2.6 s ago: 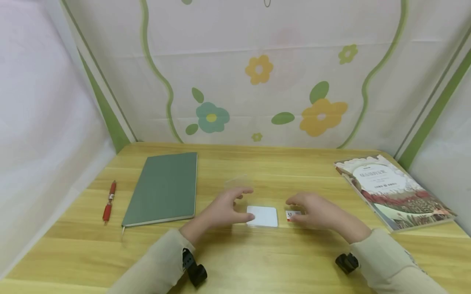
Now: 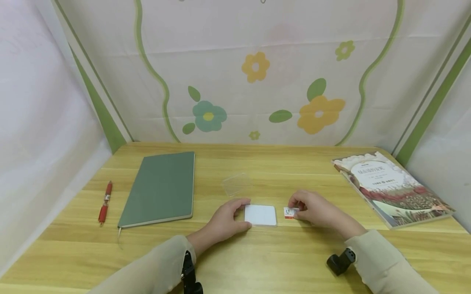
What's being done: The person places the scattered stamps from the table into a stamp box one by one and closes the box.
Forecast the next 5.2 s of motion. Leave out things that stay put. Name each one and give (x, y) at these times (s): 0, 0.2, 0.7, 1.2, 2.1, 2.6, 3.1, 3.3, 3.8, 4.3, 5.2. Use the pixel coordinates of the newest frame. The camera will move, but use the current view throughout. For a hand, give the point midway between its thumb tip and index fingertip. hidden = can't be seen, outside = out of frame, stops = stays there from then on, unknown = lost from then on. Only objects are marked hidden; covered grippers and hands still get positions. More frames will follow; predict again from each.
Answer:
white stamp with red-orange stripe: (291, 212) (291, 212) (289, 212) (288, 209) (259, 212) (253, 213) stops
right hand: (293, 213) (292, 213) (290, 213) (289, 207) (261, 211) (254, 213) (253, 214) (253, 214) (255, 211) (276, 205) (312, 216)

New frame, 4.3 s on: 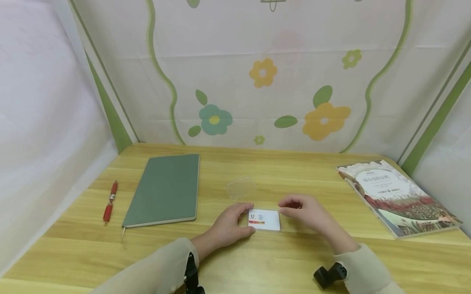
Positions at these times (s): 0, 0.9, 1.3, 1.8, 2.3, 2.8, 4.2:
small beige picture stamp: (318, 226) (318, 226) (318, 226) (319, 226) (319, 226) (319, 226) (282, 214)
right hand: (280, 210) (316, 222) (320, 226) (321, 227) (322, 227) (322, 226) (285, 214)

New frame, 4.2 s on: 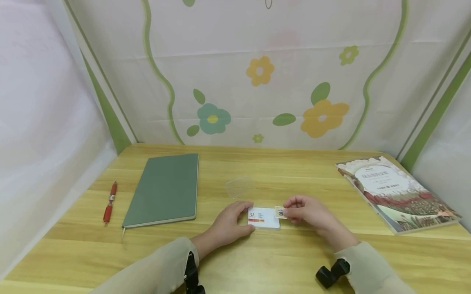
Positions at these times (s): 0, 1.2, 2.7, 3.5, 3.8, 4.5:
small beige picture stamp: (281, 212) (271, 217) stops
left hand: (255, 218) (255, 218) (237, 190) (233, 188) (233, 190) (235, 195)
right hand: (285, 212) (274, 217) (271, 188) (248, 184) (246, 186) (252, 190)

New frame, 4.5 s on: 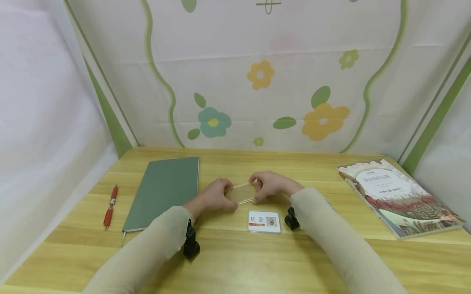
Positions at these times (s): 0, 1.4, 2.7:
clear plastic box lid: (244, 193) (262, 216) (264, 222)
left hand: (235, 198) (254, 218) (254, 226)
right hand: (252, 194) (273, 220) (272, 228)

